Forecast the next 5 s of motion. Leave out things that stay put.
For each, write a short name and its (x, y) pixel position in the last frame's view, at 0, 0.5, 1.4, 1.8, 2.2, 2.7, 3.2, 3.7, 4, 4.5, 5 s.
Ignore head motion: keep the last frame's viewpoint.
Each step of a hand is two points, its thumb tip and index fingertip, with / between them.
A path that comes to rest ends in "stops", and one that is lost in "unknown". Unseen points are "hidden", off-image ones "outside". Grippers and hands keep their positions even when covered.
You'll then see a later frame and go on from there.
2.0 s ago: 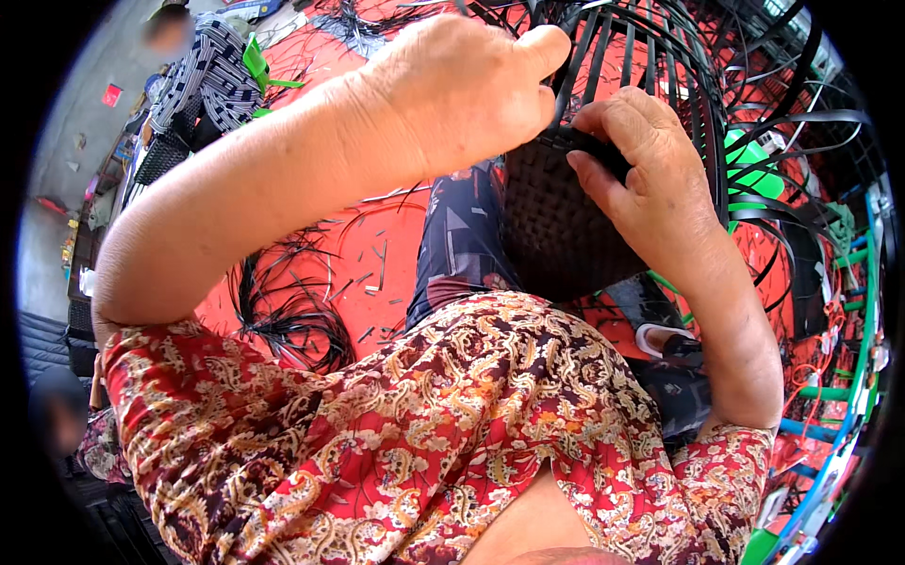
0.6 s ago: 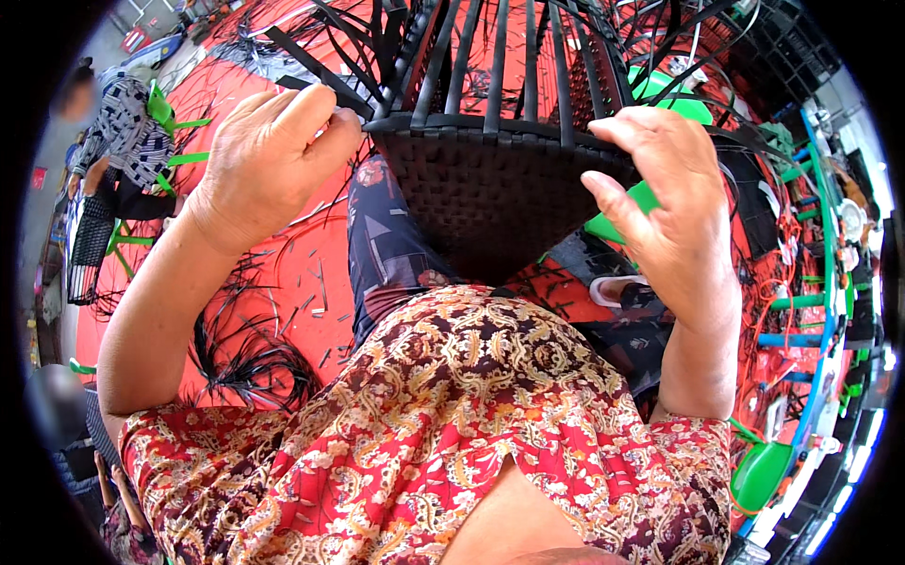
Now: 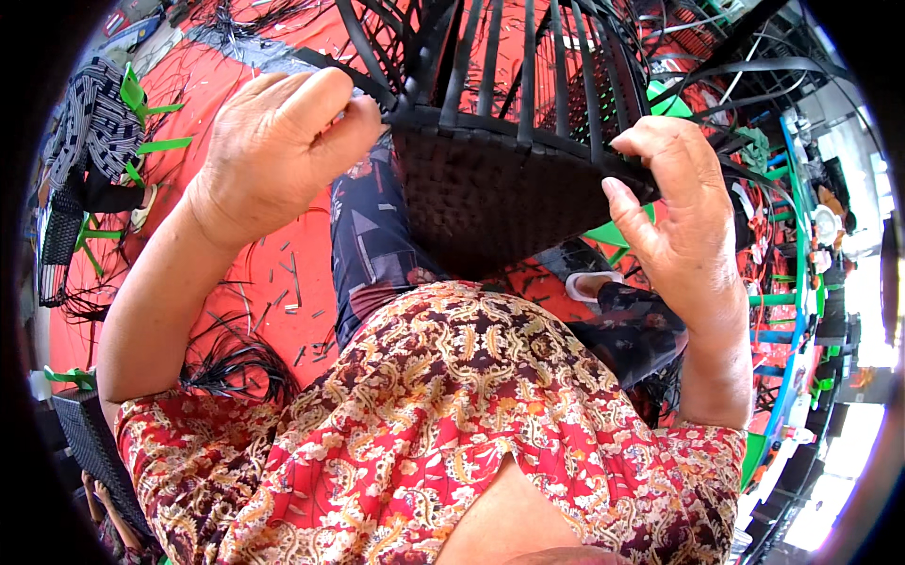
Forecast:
black woven plastic basket: (506, 138) (510, 155) (535, 141) (546, 115) (564, 155) (576, 129) (554, 144) (570, 152) (569, 146) (590, 172) (553, 156)
left hand: (355, 117)/(345, 125) (361, 137)/(367, 134) (343, 132)/(350, 121) (340, 126)/(343, 110) (366, 204)/(385, 162) (576, 189)/(598, 164) (541, 205)/(575, 189) (533, 185)/(565, 168) (535, 164)/(559, 150) (594, 134)/(606, 115) (576, 87)/(556, 90)
right hand: (619, 185)/(632, 150) (580, 189)/(597, 161) (488, 147)/(490, 110) (552, 185)/(567, 153) (651, 227)/(680, 207) (602, 217)/(641, 182) (584, 228)/(622, 198) (667, 214)/(652, 182) (754, 188)/(729, 163) (753, 203)/(743, 184) (785, 136)/(770, 108)

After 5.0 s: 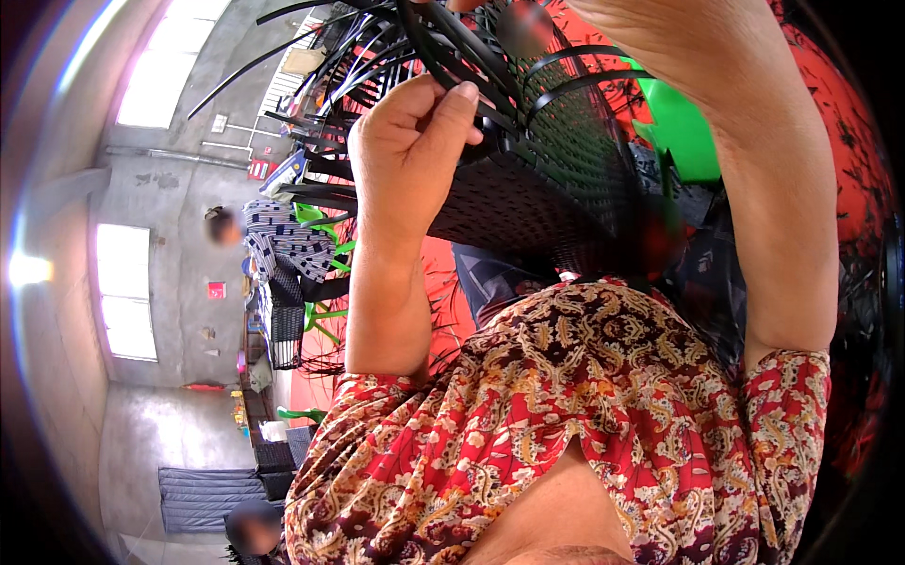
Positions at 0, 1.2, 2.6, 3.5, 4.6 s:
black woven plastic basket: (512, 148) (474, 140) (514, 162) (522, 150) (521, 139)
left hand: (469, 95)/(472, 104) (631, 109)/(631, 86) (523, 81)/(524, 81) (522, 112)/(524, 103) (468, 125)/(463, 118)
right hand: outside outside (535, 89)/(535, 82) (538, 84)/(534, 71) (499, 94)/(520, 85)

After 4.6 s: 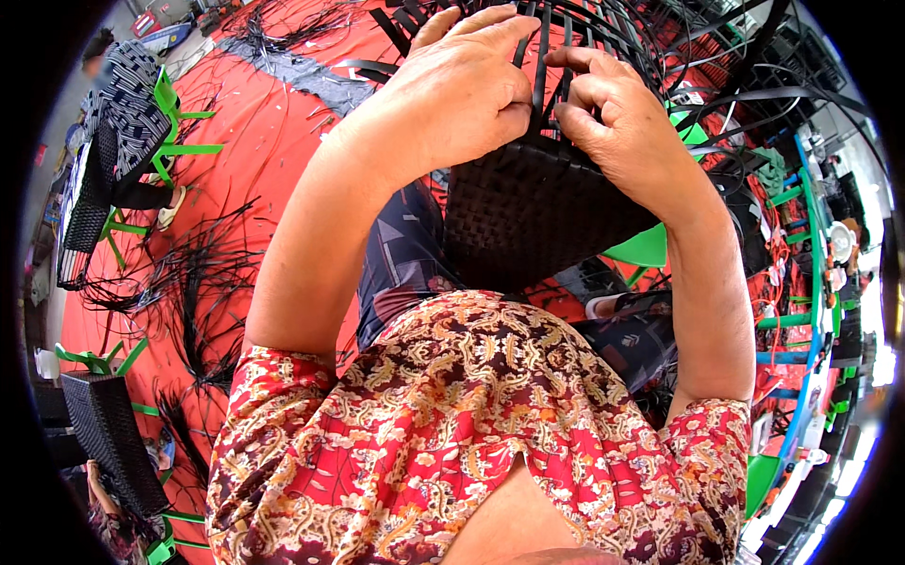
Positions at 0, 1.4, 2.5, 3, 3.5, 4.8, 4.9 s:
black woven plastic basket: (544, 153) (537, 145) (543, 141) (541, 137) (543, 135) (528, 144) (528, 143)
left hand: (512, 105)/(505, 94) (447, 32)/(450, 22) (448, 127)/(450, 110) (447, 125)/(459, 109) (458, 129)/(469, 110) (434, 91)/(432, 86) (432, 89)/(435, 84)
right hand: (562, 106)/(573, 111) (499, 62)/(500, 82) (544, 110)/(579, 148) (552, 118)/(586, 149) (554, 97)/(588, 138) (484, 99)/(486, 126) (473, 108)/(475, 125)

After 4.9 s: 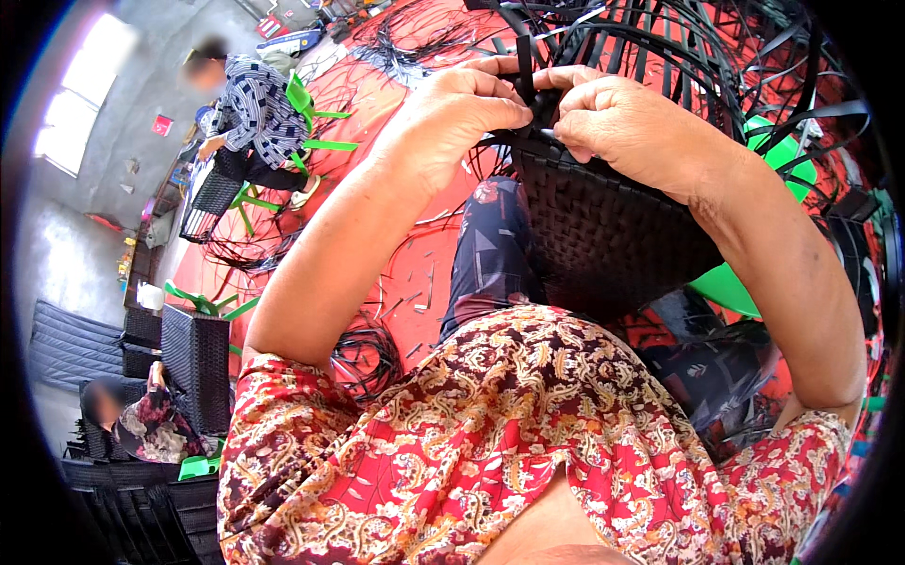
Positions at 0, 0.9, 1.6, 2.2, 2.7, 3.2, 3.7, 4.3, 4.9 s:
black woven plastic basket: (615, 169) (642, 169) (622, 179) (647, 176) (661, 184) (644, 185) (632, 177) (614, 179) (613, 176)
left hand: (527, 116)/(533, 112) (530, 129)/(533, 120) (485, 104)/(493, 59) (584, 181)/(589, 146) (670, 146)/(675, 134) (683, 150)/(650, 134) (674, 151)/(661, 149) (679, 163)/(651, 159) (664, 153)/(646, 153)
right hand: (560, 135)/(566, 150) (583, 120)/(601, 109) (700, 239)/(721, 192) (747, 256)/(741, 238) (871, 299)/(869, 266) (825, 312)/(812, 286) (747, 255)/(735, 279) stops

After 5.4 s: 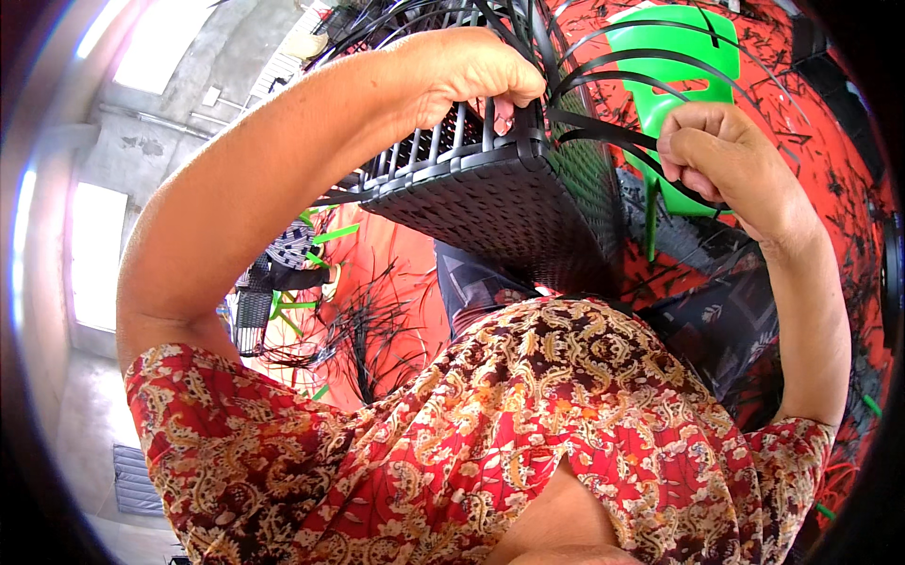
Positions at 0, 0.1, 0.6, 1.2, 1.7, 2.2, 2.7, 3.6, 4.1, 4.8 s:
black woven plastic basket: (498, 155) (500, 152) (507, 151) (486, 158) (502, 152) (522, 148) (521, 145) (510, 140) (531, 134) (477, 144)
left hand: (531, 103)/(517, 111) (531, 101)/(518, 109) (506, 96)/(511, 96) (529, 93)/(521, 98) (503, 80)/(505, 78) (540, 98)/(542, 100) (482, 104)/(475, 100) (428, 124)/(432, 115) (457, 121)/(464, 108) (339, 154)/(341, 155)
right hand: (668, 147)/(677, 178) (665, 143)/(674, 173) (618, 129)/(640, 157) (638, 97)/(659, 92) (549, 64)/(547, 54) (563, 75)/(572, 70) (508, 81)/(519, 76) (466, 100)/(498, 107) (478, 114)/(504, 105) (553, 35)/(551, 43)

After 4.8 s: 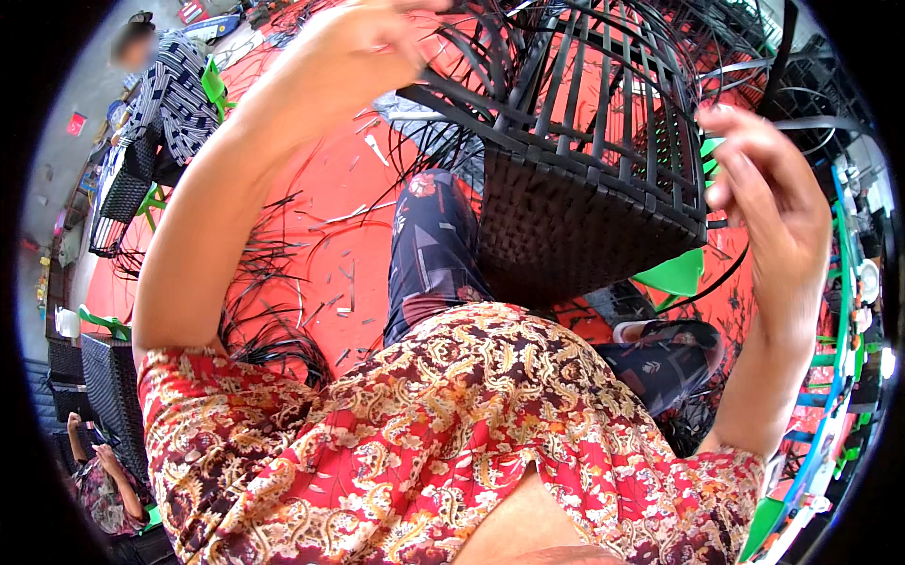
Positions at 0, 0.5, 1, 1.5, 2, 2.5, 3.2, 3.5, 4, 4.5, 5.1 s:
black woven plastic basket: (591, 162) (608, 175) (584, 174) (561, 184) (563, 182) (564, 179) stops
left hand: (407, 65)/(402, 67) (264, 72)/(274, 58) (561, 184)/(556, 142) (496, 166)/(490, 128) (501, 168)/(494, 131) (501, 167)/(498, 132) (498, 152)/(496, 123) (498, 148)/(498, 120) (496, 141)/(494, 115) (493, 143)/(490, 113) (497, 143)/(498, 115)
right hand: (728, 156)/(714, 152) (681, 250)/(701, 219) (669, 222)/(664, 206) (655, 195)/(636, 186) (701, 192)/(667, 161) (715, 182)/(697, 171) (729, 198)/(718, 188) (742, 211)/(736, 198) (760, 205)/(750, 171) (762, 209)/(740, 153) (772, 236)/(740, 175)

